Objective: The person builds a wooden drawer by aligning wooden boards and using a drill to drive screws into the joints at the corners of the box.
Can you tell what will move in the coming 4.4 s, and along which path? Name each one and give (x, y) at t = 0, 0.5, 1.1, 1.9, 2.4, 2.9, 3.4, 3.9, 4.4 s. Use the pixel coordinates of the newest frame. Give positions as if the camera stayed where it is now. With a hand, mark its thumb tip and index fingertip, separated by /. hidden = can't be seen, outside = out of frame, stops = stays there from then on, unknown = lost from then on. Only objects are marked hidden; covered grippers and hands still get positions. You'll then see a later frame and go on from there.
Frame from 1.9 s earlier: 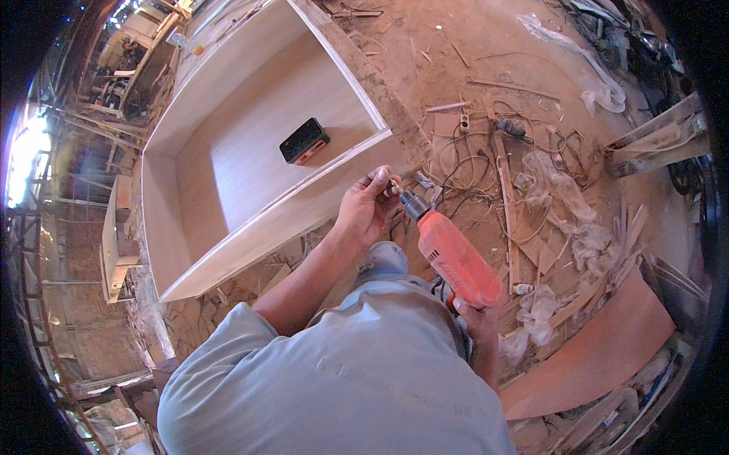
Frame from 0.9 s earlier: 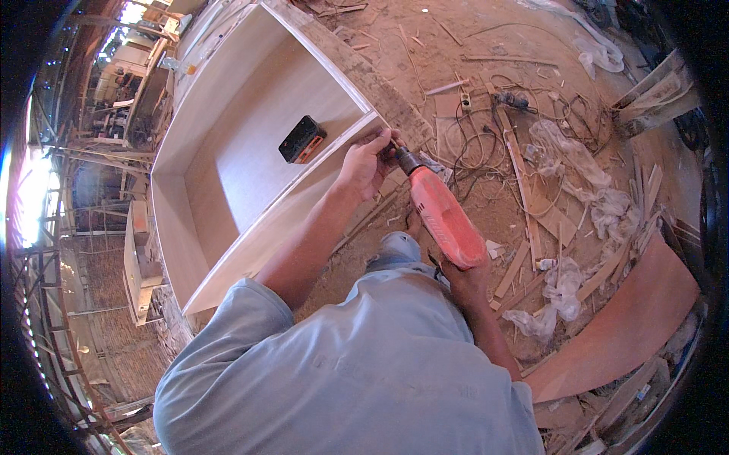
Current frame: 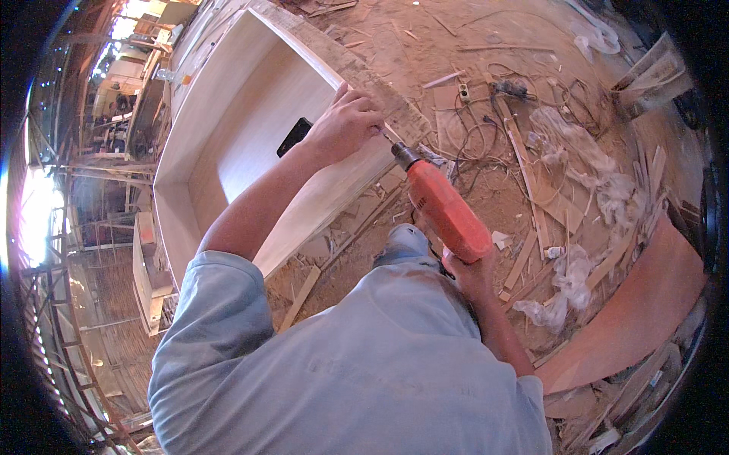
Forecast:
left hand: (374, 135)/(380, 122) (378, 136)/(380, 130) (377, 135)/(380, 130) (359, 102)/(366, 78) (356, 76)/(347, 89) (354, 77)/(347, 89) (356, 79)/(349, 88) (358, 77)/(349, 90) (361, 82)/(355, 89)
right hand: (448, 251)/(456, 231) (445, 254)/(456, 227) (448, 250)/(457, 221) (446, 243)/(463, 211) (443, 246)/(462, 211) (444, 250)/(461, 217) (442, 249)/(460, 216) (439, 238)/(457, 208) (455, 219)/(466, 198)

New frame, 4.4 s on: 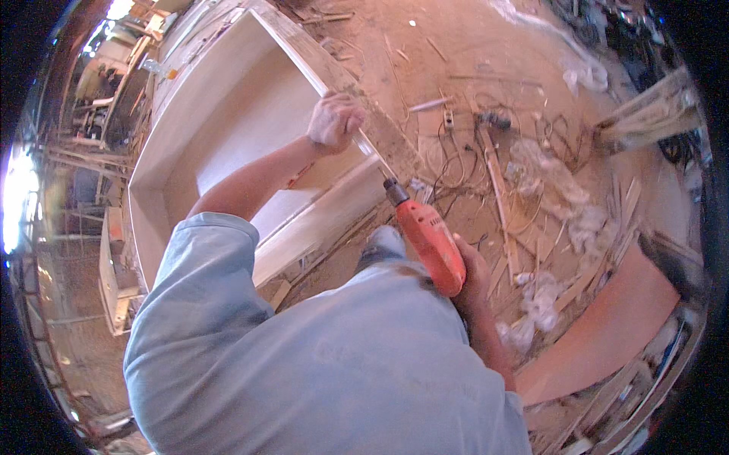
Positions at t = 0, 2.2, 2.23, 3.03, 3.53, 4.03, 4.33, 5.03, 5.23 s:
orange electric drill: (428, 242) (434, 250) (440, 251) (444, 281) (426, 259) (421, 251) stops
small metal screw: hidden hidden hidden (389, 216) (385, 192) (383, 184) stops
left hand: (366, 117)/(357, 122) (253, 155)/(261, 151) (249, 158)/(257, 152) (381, 211)/(387, 206) (379, 183)/(388, 190) (379, 173)/(386, 178) (380, 173)/(386, 179) (376, 172)/(384, 176) (376, 170)/(384, 174)
right hand: (443, 262)/(454, 242) (407, 236)/(421, 212) (411, 238)/(427, 213) (448, 316)/(458, 290) (430, 295)/(443, 265) (421, 289)/(436, 259) (425, 289)/(435, 261) (417, 284)/(435, 257) (417, 283)/(434, 257)

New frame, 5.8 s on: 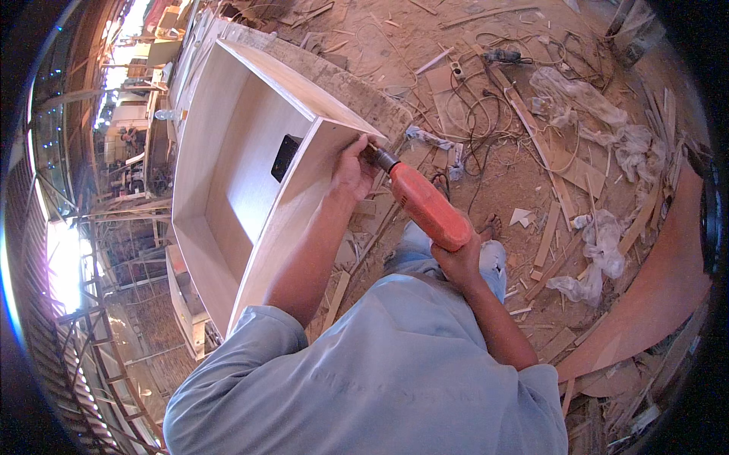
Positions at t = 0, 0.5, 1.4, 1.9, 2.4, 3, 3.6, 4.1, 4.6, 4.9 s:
left hand: (362, 135)/(372, 137) (361, 134)/(371, 137) (359, 144)/(369, 146) (347, 143)/(358, 136) (355, 147)/(361, 143) (354, 146)/(358, 141) (356, 147)/(359, 142) (363, 136)/(376, 132) (296, 113)/(306, 98) (305, 113)/(307, 98)

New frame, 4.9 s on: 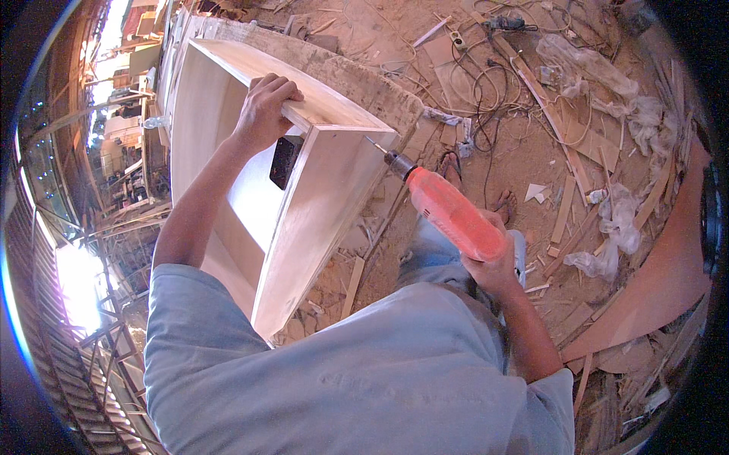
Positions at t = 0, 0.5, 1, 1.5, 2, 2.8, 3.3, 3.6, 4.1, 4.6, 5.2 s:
orange electric drill: (451, 210) (450, 210) (447, 209) (444, 206) (439, 203) (450, 184) (507, 203) (457, 205) (474, 207) (499, 204) (505, 213)
left hand: (295, 115)/(295, 98) (297, 117)/(293, 99) (298, 117)/(295, 100) (298, 118)/(295, 101) (300, 117)/(296, 100) (317, 116)/(306, 90) (297, 158)/(300, 157) (310, 143)/(311, 144) (302, 149)/(299, 146) (305, 152)/(306, 153) (297, 150)/(298, 149)
right hand: (463, 249)/(473, 215) (462, 249)/(473, 213) (462, 246)/(470, 211) (460, 241)/(468, 207) (455, 230)/(464, 198) (475, 211)/(481, 170) (508, 233)/(511, 216) (434, 177)/(432, 174) (456, 193)/(458, 181) (500, 235)/(510, 218) (506, 255)/(523, 236)

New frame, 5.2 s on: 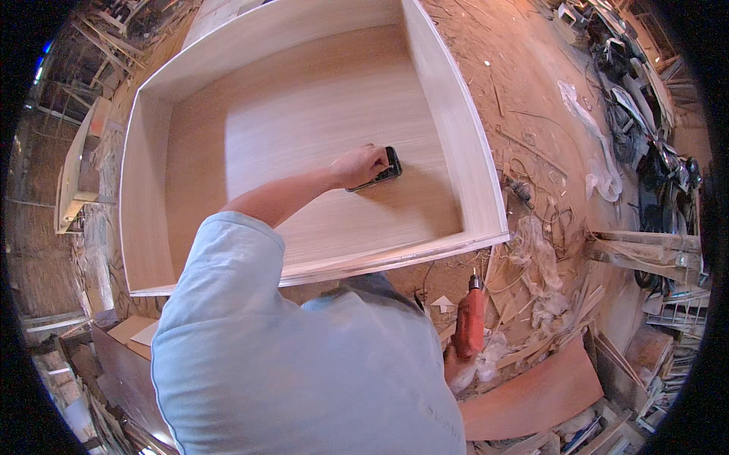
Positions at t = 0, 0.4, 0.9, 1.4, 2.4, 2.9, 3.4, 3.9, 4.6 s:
orange electric drill: (470, 321) (488, 322) (470, 334) (456, 330) (451, 299) (458, 300) (453, 297) stops
small metal screw: hidden hidden (469, 280) (453, 278) (452, 237) (451, 235) (466, 242) stops
left hand: (382, 167)/(381, 166) (405, 205)/(408, 196) (460, 265)/(461, 264) (454, 263)/(451, 262) (452, 227)/(450, 226) (450, 225)/(452, 226) (505, 182)/(495, 166) (485, 172)/(465, 175) (490, 175)/(469, 177)
right hand: (457, 346)/(472, 339) (467, 348)/(480, 337) (456, 366)/(468, 347) (447, 357)/(461, 339) (439, 323)/(447, 311) (445, 324)/(451, 309) (440, 322)/(447, 310) stops

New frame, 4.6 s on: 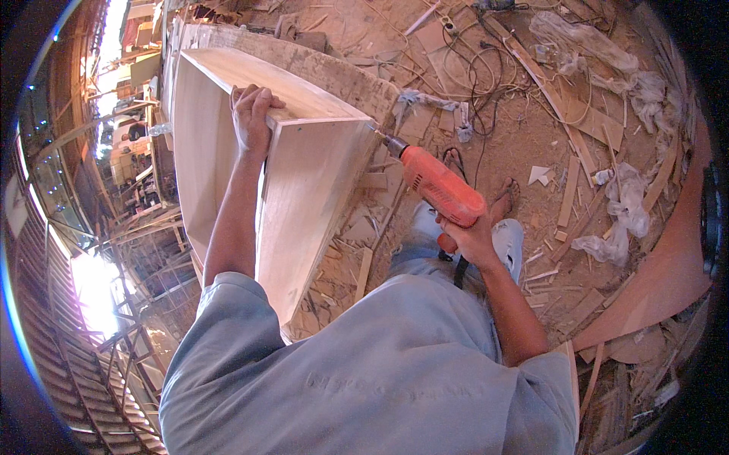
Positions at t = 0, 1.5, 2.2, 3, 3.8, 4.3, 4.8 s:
orange electric drill: (439, 184) (435, 179) (432, 176) (435, 172) (486, 172) (456, 240) (422, 286)
small black and orange screw box: (271, 155) (271, 155) (271, 155) (271, 155) (271, 155) (281, 180) (258, 260)
left hand: (267, 90)/(278, 104) (267, 91)/(279, 105) (267, 91)/(279, 106) (275, 91)/(286, 105) (255, 124)/(250, 114) (294, 201)/(285, 193) (269, 268)/(261, 267)
right hand: (443, 222)/(447, 201) (442, 215)/(445, 194) (441, 209)/(445, 188) (449, 204)/(453, 178) (492, 208)/(507, 182) (431, 230)/(454, 211) (389, 268)/(412, 248)

